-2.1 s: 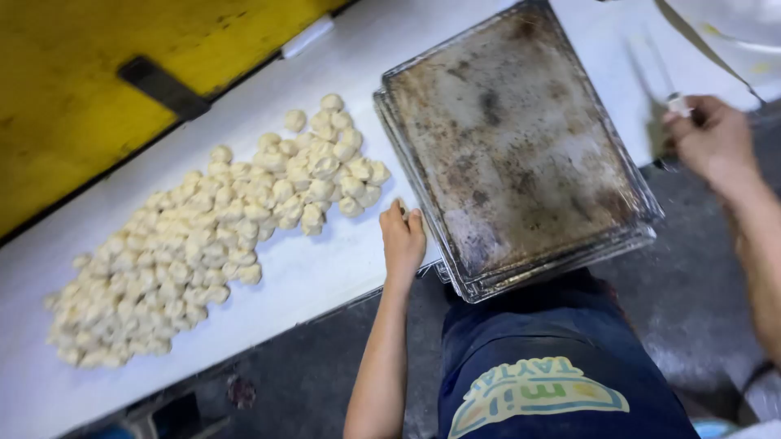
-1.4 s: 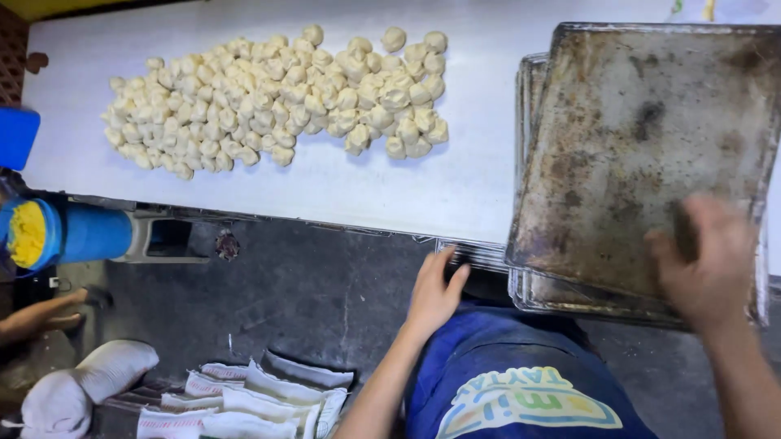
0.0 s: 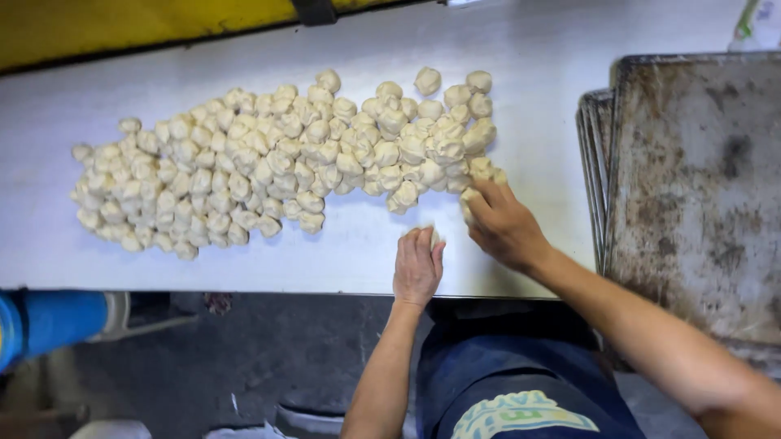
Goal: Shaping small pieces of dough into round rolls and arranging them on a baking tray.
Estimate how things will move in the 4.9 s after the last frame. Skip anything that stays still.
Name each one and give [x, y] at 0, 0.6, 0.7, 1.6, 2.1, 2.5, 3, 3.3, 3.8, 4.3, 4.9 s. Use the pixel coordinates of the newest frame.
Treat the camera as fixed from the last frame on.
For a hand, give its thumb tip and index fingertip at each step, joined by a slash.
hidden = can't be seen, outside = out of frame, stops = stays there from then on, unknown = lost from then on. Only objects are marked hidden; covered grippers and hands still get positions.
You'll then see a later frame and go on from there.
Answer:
left hand: [445, 243]/[433, 226] [435, 252]/[419, 262] [447, 245]/[433, 249] [454, 219]/[455, 219] [450, 210]/[453, 211] [446, 206]/[451, 196] [448, 209]/[454, 197] [416, 248]/[422, 237] [422, 242]/[428, 233] [441, 225]/[439, 220] [445, 232]/[442, 219]
right hand: [474, 219]/[476, 208] [505, 254]/[527, 252] [500, 246]/[523, 252] [493, 191]/[507, 201] [492, 189]/[505, 198] [489, 188]/[507, 197] [493, 191]/[509, 203] [515, 238]/[531, 252] [500, 226]/[524, 240] [493, 219]/[518, 232] [481, 239]/[508, 245]

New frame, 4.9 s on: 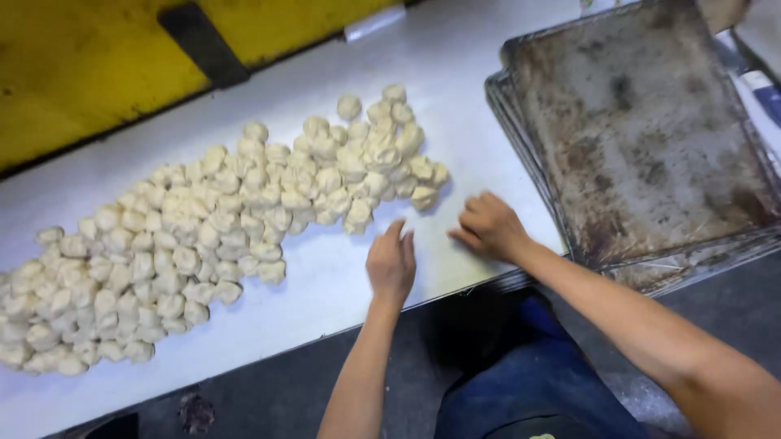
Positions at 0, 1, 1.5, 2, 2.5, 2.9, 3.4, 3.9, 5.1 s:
metal baking tray: [637, 134] [637, 134] [637, 137] [621, 168] stops
small dough piece: hidden [586, 98] [571, 103] stops
small dough piece: hidden [635, 54] [603, 82] stops
small dough piece: hidden hidden hidden [427, 197] [427, 197] [386, 224] [380, 245] hidden hidden
small dough piece: hidden hidden hidden hidden [425, 169] [467, 206] [454, 242] hidden hidden
left hand: [409, 233]/[402, 222] [598, 109]/[595, 69] [587, 39]/outside [518, 121]/[474, 113] [449, 220]/[442, 208] [397, 231]/[388, 222] [378, 244]/[372, 233] [428, 256]/[425, 257] [399, 259]/[398, 253]
right hand: [445, 230]/[472, 228] [638, 62]/[646, 35] [694, 50]/[731, 5] [683, 99]/[723, 70] [511, 180]/[508, 156] [476, 200]/[463, 191] [457, 254]/[449, 229] [424, 242]/[445, 240] [467, 225]/[485, 232]

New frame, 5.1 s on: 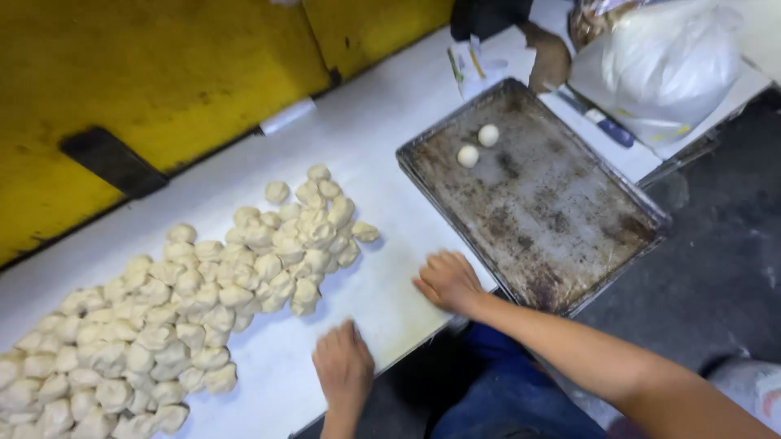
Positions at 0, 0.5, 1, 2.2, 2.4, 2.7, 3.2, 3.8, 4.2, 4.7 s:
small dough piece: hidden hidden hidden hidden hidden hidden [383, 328] [525, 204] [525, 204] [518, 160]
small dough piece: hidden hidden hidden hidden hidden hidden [447, 295] [519, 122] stops
left hand: [356, 330]/[354, 324] [360, 337]/[360, 327] [359, 351]/[358, 335] [361, 320]/[355, 308] [361, 298]/[356, 291] [355, 325]/[354, 316] [399, 336]/[381, 310] [480, 163]/[472, 138] [479, 169]/[473, 146] [388, 321]/[378, 310]
right hand: [413, 280]/[431, 282] [420, 288]/[442, 289] [425, 288]/[446, 291] [399, 303]/[419, 295] [387, 281]/[412, 278] [416, 296]/[440, 293] [449, 307]/[432, 290] [515, 138]/[513, 113] [515, 143]/[518, 109] [515, 173]/[518, 150]

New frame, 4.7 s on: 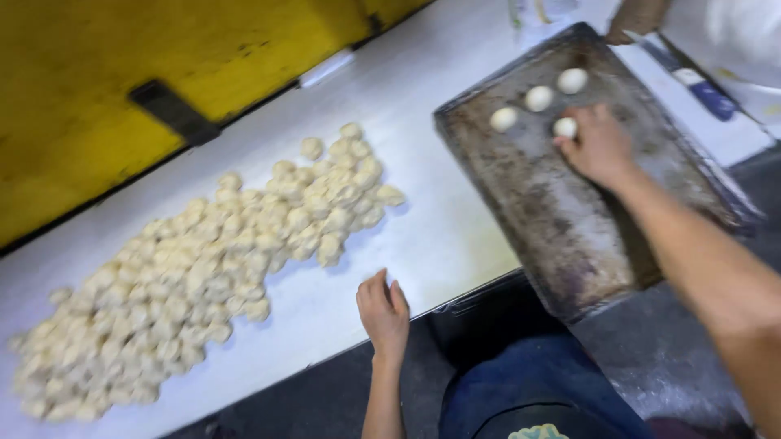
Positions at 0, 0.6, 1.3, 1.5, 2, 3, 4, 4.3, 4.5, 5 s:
small dough piece: [389, 195] [415, 242] [447, 251] hidden hidden hidden hidden hidden hidden hidden
small dough piece: hidden hidden [332, 262] [359, 294] hidden hidden hidden hidden hidden hidden
left hand: [396, 283]/[388, 270] [360, 293]/[355, 285] [342, 267]/[333, 263] [365, 296]/[354, 287] [371, 314]/[351, 318] [390, 282]/[387, 273] [370, 247]/[370, 237] [353, 303]/[357, 289] [369, 252]/[371, 241] [364, 250]/[365, 241]
right hand: [560, 143]/[568, 116] [410, 245]/[411, 235] [440, 250]/[438, 242] [425, 270]/[426, 259] [434, 285]/[451, 279] [411, 266]/[430, 265] [384, 214]/[404, 219] [438, 258]/[460, 262] [383, 219]/[406, 223] [380, 223]/[408, 226]

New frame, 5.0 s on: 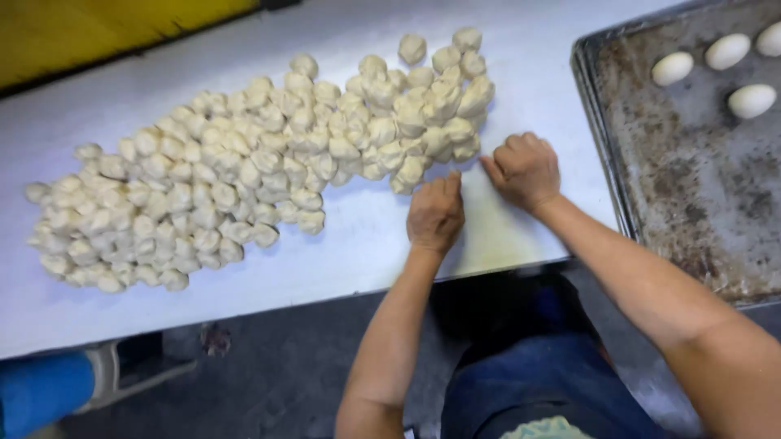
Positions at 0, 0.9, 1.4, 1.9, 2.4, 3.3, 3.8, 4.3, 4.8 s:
small dough piece: hidden hidden hidden [461, 230] [709, 160] [690, 117] stops
left hand: [454, 183]/[456, 173] [465, 180]/[460, 169] [455, 219]/[452, 206] [475, 230]/[472, 216] [712, 181]/[721, 136] [691, 134]/[694, 99] [474, 234]/[475, 234] [454, 226]/[450, 218] [457, 248]/[458, 232]
right hand: [479, 156]/[507, 168] [493, 157]/[523, 165] [510, 217]/[535, 217] [521, 229]/[519, 213] outside [771, 101]/outside [565, 205]/[561, 201] [485, 217]/[495, 197] [506, 228]/[531, 216]

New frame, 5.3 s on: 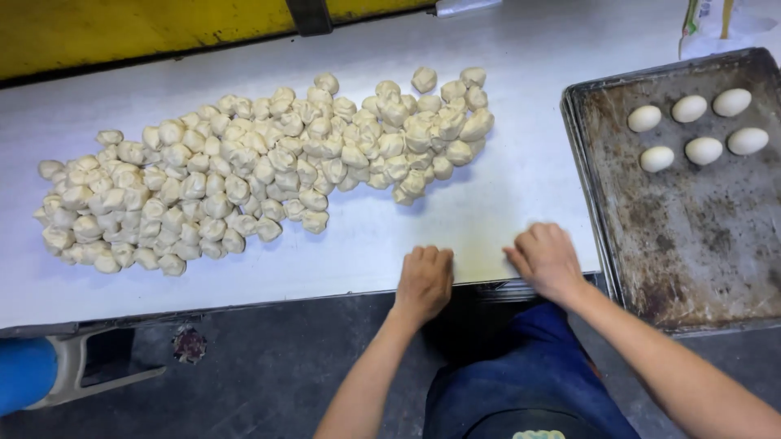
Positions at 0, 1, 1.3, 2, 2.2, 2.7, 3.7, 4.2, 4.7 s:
left hand: [450, 265]/[448, 260] [445, 259]/[452, 243] [466, 189]/[463, 173] [448, 235]/[452, 220] [447, 212]/[449, 198] [449, 203]/[452, 190] [466, 196]/[465, 185] [464, 226]/[461, 214] [469, 218]/[464, 213]
right hand: [504, 247]/[523, 250] [505, 231]/[526, 239] [474, 166]/[493, 177] [490, 222]/[510, 227] [483, 191]/[506, 202] [481, 187]/[506, 197] [477, 185]/[501, 193] [480, 222]/[505, 224] [483, 222]/[492, 217]

